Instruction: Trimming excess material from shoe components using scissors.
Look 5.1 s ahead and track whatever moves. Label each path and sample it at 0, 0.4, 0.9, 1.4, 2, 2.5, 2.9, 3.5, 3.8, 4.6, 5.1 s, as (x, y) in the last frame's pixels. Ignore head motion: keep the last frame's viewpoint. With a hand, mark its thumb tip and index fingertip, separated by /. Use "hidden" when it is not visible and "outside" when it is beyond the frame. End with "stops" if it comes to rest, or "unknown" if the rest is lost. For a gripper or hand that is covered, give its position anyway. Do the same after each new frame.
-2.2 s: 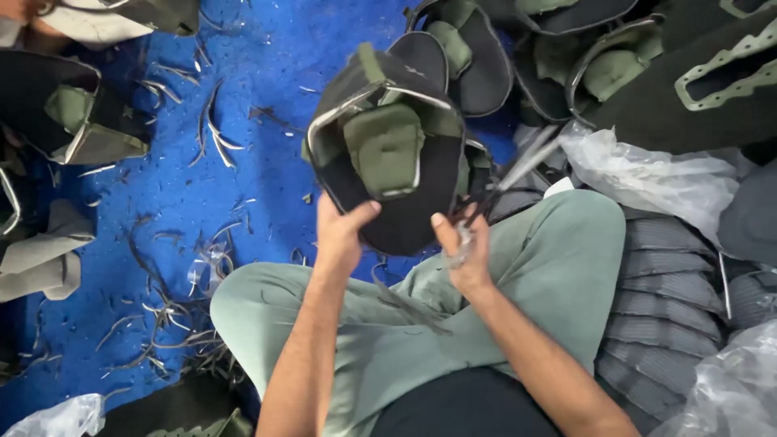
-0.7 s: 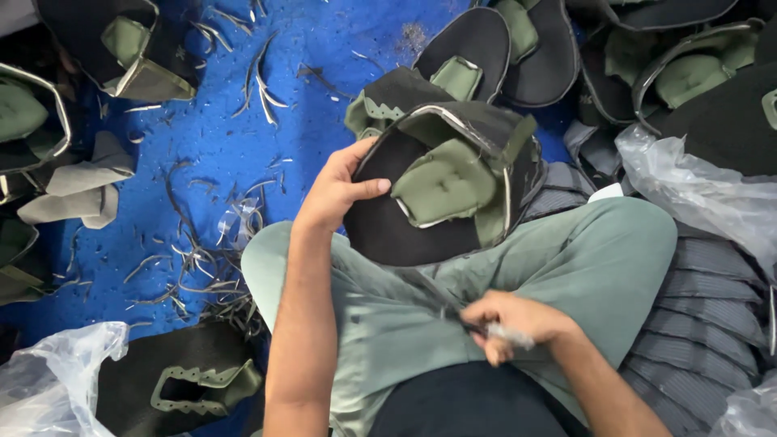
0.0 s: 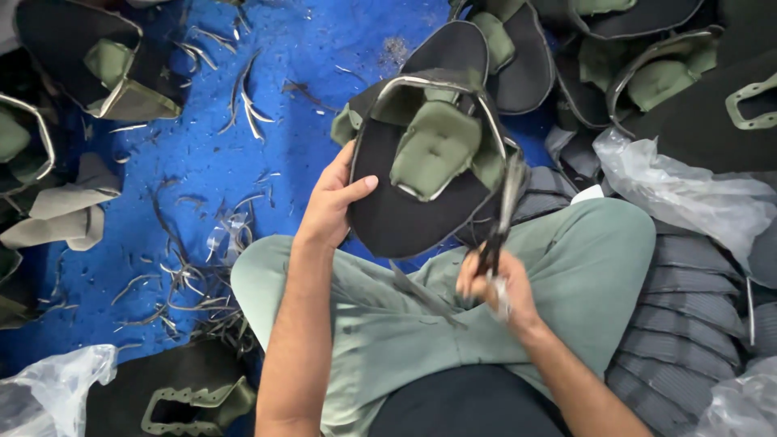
black and green shoe upper: (425, 164) (433, 161) (411, 149) (409, 163) (412, 169) (415, 172) (416, 173) (403, 151) (404, 149) (413, 154) (407, 147)
black-handled scissors: (499, 231) (505, 182) (480, 255) (474, 242) (476, 236) (480, 230) (477, 227) (482, 231) (462, 218) (497, 204) (492, 206)
left hand: (375, 181)/(377, 136) (372, 190)/(386, 138) (363, 159)/(369, 114) (362, 157)/(375, 122) (363, 163)/(381, 128) (366, 165)/(384, 131) (367, 167)/(384, 131) (358, 165)/(355, 120) (362, 170)/(356, 119) (360, 171)/(363, 126) (374, 179)/(358, 118)
right hand: (472, 290)/(470, 274) (466, 219)/(474, 214) (481, 321)/(480, 297) (493, 298)/(491, 288) (494, 299)/(489, 284) (506, 291)/(493, 281) (509, 285)/(494, 277) (503, 291)/(471, 287) (468, 267)/(453, 276) (480, 250)/(474, 272) (490, 244)/(463, 249)

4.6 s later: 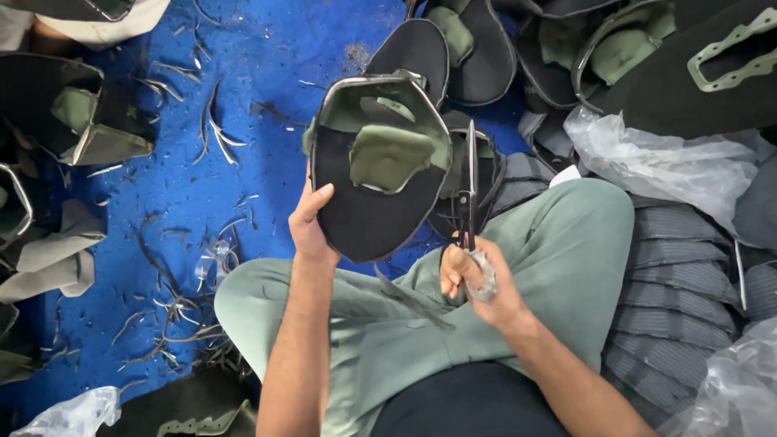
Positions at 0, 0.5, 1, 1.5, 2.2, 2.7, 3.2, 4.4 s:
black and green shoe upper: (380, 165) (370, 160) (378, 158) (385, 149) (382, 141) (378, 145) (387, 156) (340, 138)
black-handled scissors: (470, 204) (464, 207) (461, 200) (401, 227) (398, 222) (410, 206) (494, 150) (435, 261)
left hand: (328, 189)/(327, 143) (340, 196)/(319, 137) (361, 203)/(329, 144) (378, 210)/(344, 139) (385, 214)/(347, 139) (375, 214)/(337, 138) (349, 215)/(357, 168) (358, 186)/(348, 160)
right hand: (457, 252)/(456, 274) (465, 245)/(442, 253) (453, 244)/(447, 266) (401, 286)/(416, 280) (418, 254)/(410, 286) (405, 261)/(412, 267) (460, 196)/(468, 186) (468, 320)/(452, 318)

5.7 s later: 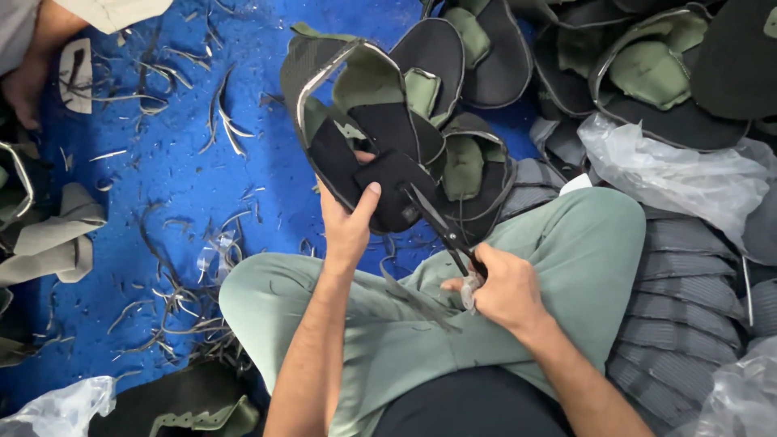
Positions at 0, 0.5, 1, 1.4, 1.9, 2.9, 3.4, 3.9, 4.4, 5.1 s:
black and green shoe upper: (362, 131) (372, 129) (368, 132) (362, 132) (355, 133) (360, 128) (364, 127) (372, 126) (380, 127) (382, 129)
black-handled scissors: (452, 237) (451, 231) (484, 223) (490, 216) (477, 218) (454, 239) (454, 251) (454, 240) (456, 245) (481, 234)
left hand: (376, 187)/(353, 155) (382, 190)/(363, 158) (378, 187)/(355, 153) (371, 183)/(348, 154) (359, 183)/(347, 154) (367, 192)/(359, 162) (368, 195)/(360, 163) (374, 195)/(364, 162) (379, 195)/(373, 164) (379, 196)/(373, 164)
right hand: (442, 283)/(482, 271) (443, 278)/(484, 268) (456, 259)/(478, 258) (461, 246)/(483, 249) (457, 252)/(483, 245) (449, 296)/(478, 267) (464, 317)/(467, 292) (444, 288)/(480, 275) (452, 299)/(480, 277) (464, 266)/(490, 266)

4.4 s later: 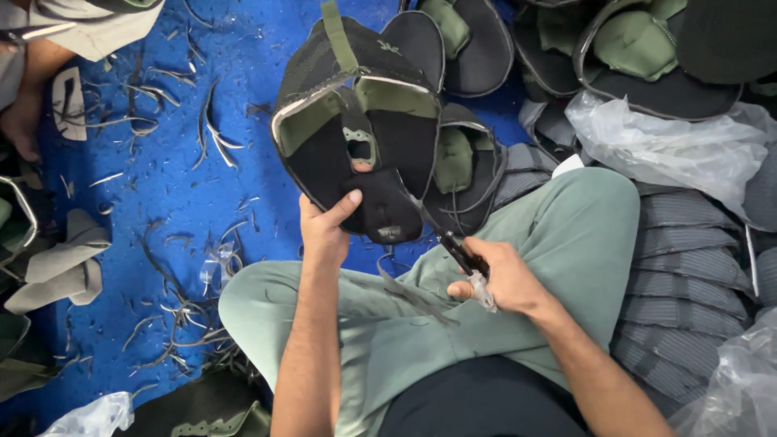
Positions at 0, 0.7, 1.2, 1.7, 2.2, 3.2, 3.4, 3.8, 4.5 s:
black and green shoe upper: (357, 127) (359, 129) (357, 140) (370, 164) (386, 168) (385, 167) (394, 173) (395, 158) (417, 170)
black-handled scissors: (447, 239) (471, 226) (466, 218) (495, 192) (476, 117) (489, 181) (508, 158) (483, 96) (515, 127)
left hand: (363, 196)/(354, 165) (363, 196)/(354, 166) (354, 188)/(352, 162) (314, 204)/(351, 188) (362, 203)/(370, 179) (370, 197)/(361, 173) (379, 201)/(366, 173) (374, 205)/(358, 166) (398, 235)/(375, 173)
right hand: (447, 293)/(474, 269) (456, 260)/(483, 257) (451, 263)/(469, 267) (461, 238)/(470, 237) (434, 148)/(407, 140) (464, 222)/(475, 220) (454, 185)/(474, 176) (428, 139)/(435, 146) (456, 177)/(464, 172)

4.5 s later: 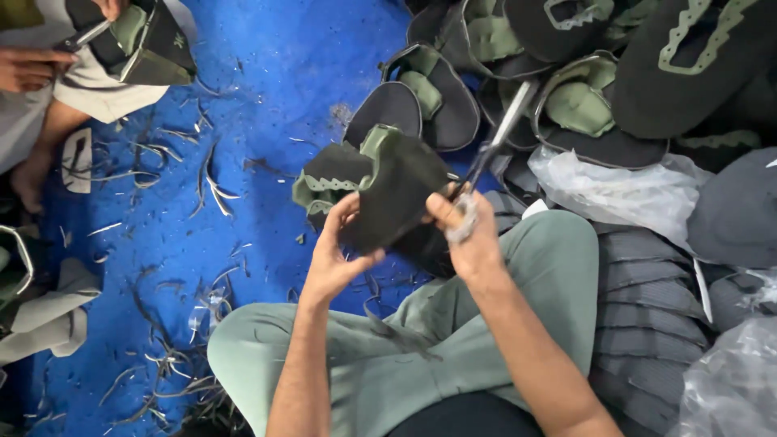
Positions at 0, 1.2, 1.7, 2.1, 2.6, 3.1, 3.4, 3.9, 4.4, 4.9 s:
black and green shoe upper: (398, 194) (329, 185) (345, 194) (349, 203) (330, 198) (337, 196) (340, 192) (347, 192) (352, 191) (357, 190)
black-handled scissors: (483, 155) (418, 241) (434, 203) (402, 176) (427, 225) (424, 222) (426, 228) (429, 231) (441, 239) (415, 239)
left hand: (382, 255)/(360, 197) (366, 233)/(334, 212) (398, 240)/(351, 221) (403, 248)/(378, 221) (382, 239)/(318, 219) (388, 237)/(326, 221) (393, 235)/(341, 218) (395, 238)/(346, 219) (397, 236)/(350, 217) (389, 236)/(349, 215)
right hand: (434, 200)/(440, 196) (412, 258)/(438, 249) (398, 226)/(406, 211) (401, 197)/(415, 201) (418, 248)/(438, 235) (414, 247)/(442, 245) (428, 257)/(458, 255) (420, 261)/(448, 252) (438, 255)/(460, 256) (435, 263)/(440, 255)

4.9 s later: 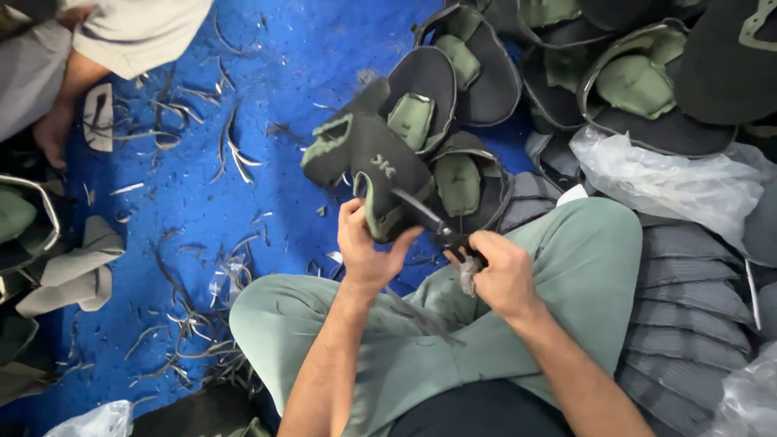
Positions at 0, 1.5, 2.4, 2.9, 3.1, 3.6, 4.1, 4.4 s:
black and green shoe upper: (388, 176) (395, 179) (382, 182) (395, 189) (417, 200) (418, 199) (403, 176) (399, 172)
black-handled scissors: (444, 231) (448, 193) (452, 230) (444, 281) (441, 288) (452, 334) (431, 254) (429, 269)
left hand: (418, 227)/(379, 202) (388, 200)/(346, 162) (367, 194)/(332, 165) (364, 198)/(352, 170) (378, 208)/(364, 172) (347, 187)/(366, 168) (364, 202)/(354, 160) (368, 200)/(351, 159)
right hand: (463, 257)/(469, 250) (434, 213)/(459, 195) (423, 291)/(435, 274) (483, 333)/(474, 337) (486, 338)/(475, 341) (502, 390)/(494, 366) (448, 304)/(442, 308) (438, 325)/(448, 320)

